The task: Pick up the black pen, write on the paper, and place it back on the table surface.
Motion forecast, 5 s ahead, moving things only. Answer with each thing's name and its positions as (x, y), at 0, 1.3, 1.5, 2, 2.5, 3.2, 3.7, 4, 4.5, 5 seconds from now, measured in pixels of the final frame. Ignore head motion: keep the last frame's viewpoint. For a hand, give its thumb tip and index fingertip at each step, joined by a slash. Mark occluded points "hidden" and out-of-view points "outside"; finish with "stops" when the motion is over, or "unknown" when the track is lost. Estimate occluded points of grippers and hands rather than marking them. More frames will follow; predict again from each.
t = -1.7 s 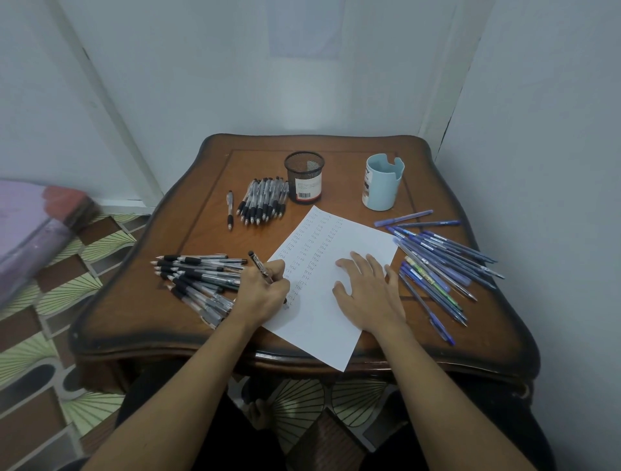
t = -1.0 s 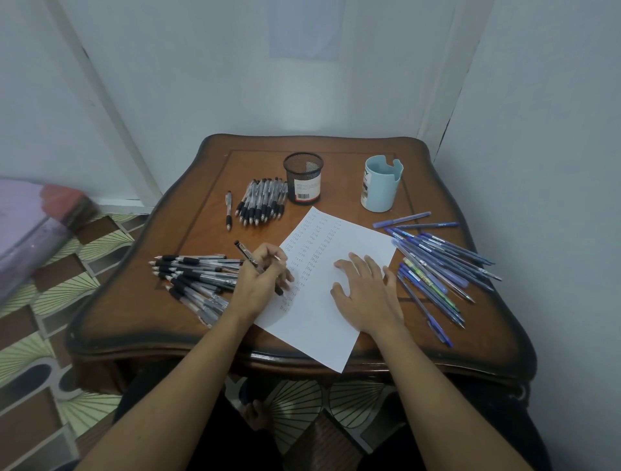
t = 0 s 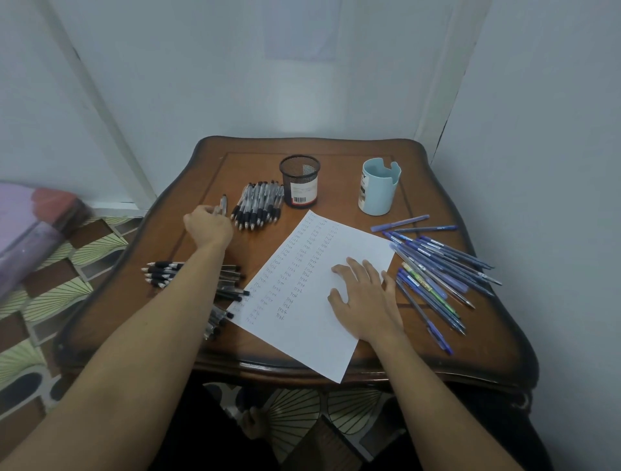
black grip pen: hidden (229, 263) (234, 239) (253, 248) (267, 267) (247, 281) (251, 284) stops
left hand: (219, 215)/(212, 209) (232, 259)/(235, 259) (239, 240)/(246, 238) (273, 239)/(290, 230) (261, 241)/(293, 256) (267, 292)/(258, 299) (265, 296)/(256, 300) (267, 295)/(259, 302) (271, 298)/(263, 303) (272, 296)/(266, 301)

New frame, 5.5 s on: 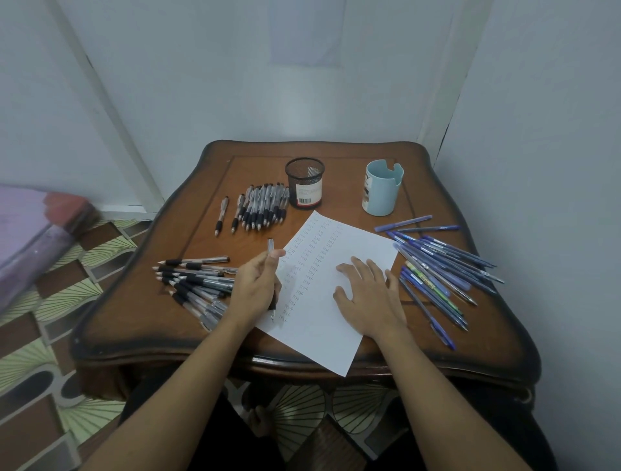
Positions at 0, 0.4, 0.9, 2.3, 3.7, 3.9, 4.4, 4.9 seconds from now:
black grip pen: (272, 275) (239, 218) (233, 206) (231, 219) stops
black grip pen: (209, 267) (209, 267) hidden (247, 237) (256, 278) (258, 275) (263, 276) (264, 277)
left hand: (277, 250)/(287, 252) (238, 211)/(236, 216) (230, 228)/(231, 223) (265, 235)/(268, 229) (273, 289)/(268, 295) stops
right hand: (336, 285)/(338, 265) (336, 285)/(338, 265) (337, 285)/(339, 264) (325, 305)/(332, 272) (333, 301)/(338, 273) stops

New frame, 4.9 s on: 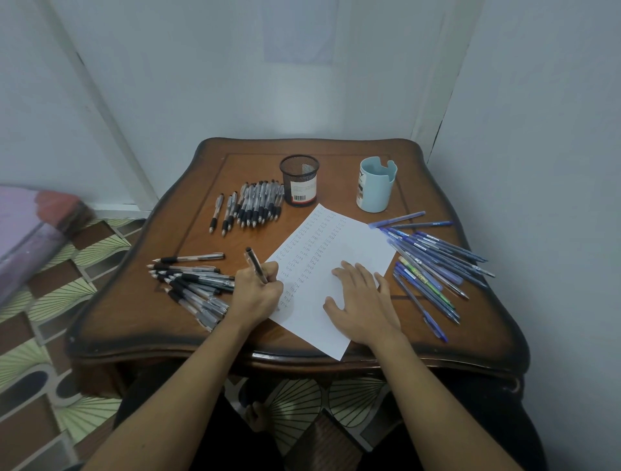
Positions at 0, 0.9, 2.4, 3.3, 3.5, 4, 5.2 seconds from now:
black grip pen: (260, 273) (268, 265) (227, 215) stops
black grip pen: (188, 258) (188, 258) (188, 258) (253, 248) (273, 250) (264, 283) (256, 277)
left hand: (269, 287)/(265, 291) (277, 251)/(274, 246) (216, 245)/(220, 241) (286, 241)/(286, 260) (301, 244)/(300, 233) (294, 279)/(288, 279) (266, 289)/(258, 295)

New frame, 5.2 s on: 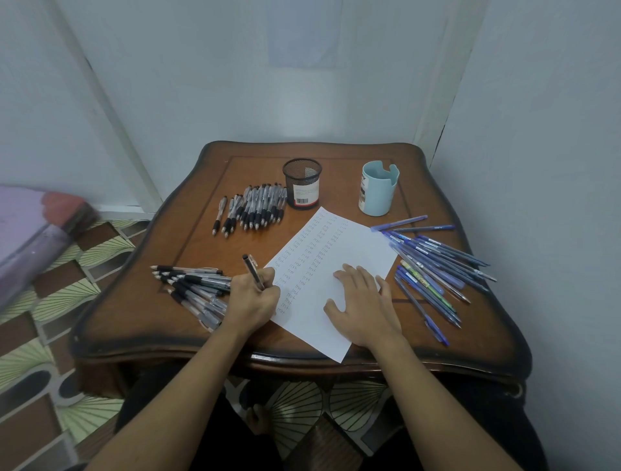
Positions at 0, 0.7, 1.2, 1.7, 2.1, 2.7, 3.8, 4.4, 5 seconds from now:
black grip pen: (258, 279) (263, 281) (262, 266) (232, 217) (231, 206) (230, 218) stops
black grip pen: hidden hidden (184, 269) (184, 269) (184, 269) (184, 269) (254, 257) (285, 219) (303, 197)
white sheet of paper: (319, 282) (319, 282) (319, 282) (319, 282) (319, 282) (319, 282) (307, 294) (306, 295) (304, 301)
left hand: (268, 291)/(260, 297) (275, 294)/(264, 301) (272, 251)/(272, 253) (232, 217)/(233, 218) (234, 228)/(237, 212) (264, 258)/(268, 262) (295, 246)/(291, 251) (293, 222)/(310, 211) (318, 191)/(320, 208)
right hand: (327, 298)/(333, 272) (328, 298)/(334, 272) (328, 298)/(333, 272) (327, 298)/(334, 272) (328, 298)/(334, 271) (328, 298)/(331, 270) (305, 307)/(305, 280) (338, 266)/(341, 242) (332, 264)/(340, 238)

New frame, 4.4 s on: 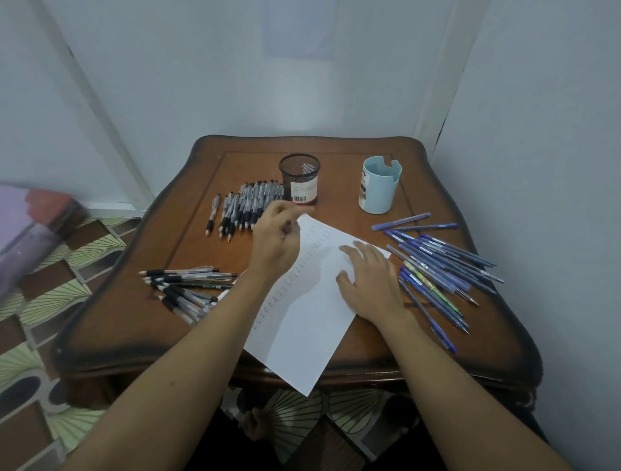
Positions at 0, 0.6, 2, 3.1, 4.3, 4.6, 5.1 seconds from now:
black grip pen: (283, 221) (301, 197) (308, 204) (313, 204) (298, 192) (289, 186) (232, 196)
left hand: (291, 222)/(309, 210) (317, 189)/(319, 207) (321, 218)/(319, 221) (321, 220)/(318, 224) (304, 181)/(306, 184) (294, 184)/(297, 192) (236, 207)/(231, 201)

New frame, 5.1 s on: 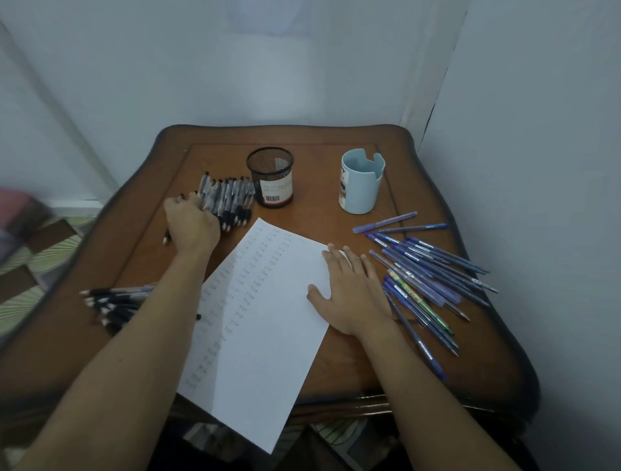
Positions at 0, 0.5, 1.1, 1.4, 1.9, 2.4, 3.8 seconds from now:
black grip pen: (190, 199) (184, 203) (177, 221) stops
black grip pen: hidden (113, 293) (113, 293) (173, 286) (222, 241) (254, 216) (268, 210)
left hand: (196, 211)/(192, 204) (198, 221)/(196, 217) (190, 279)/(197, 275) (187, 286)/(198, 279) (242, 223)/(248, 243) (264, 219)/(285, 214) (277, 230)/(277, 229)
right hand: (310, 281)/(324, 245) (310, 283)/(315, 259) (308, 289)/(316, 258) (307, 288)/(316, 259) (308, 287)/(315, 258) (306, 291)/(309, 260) (304, 292)/(309, 259)

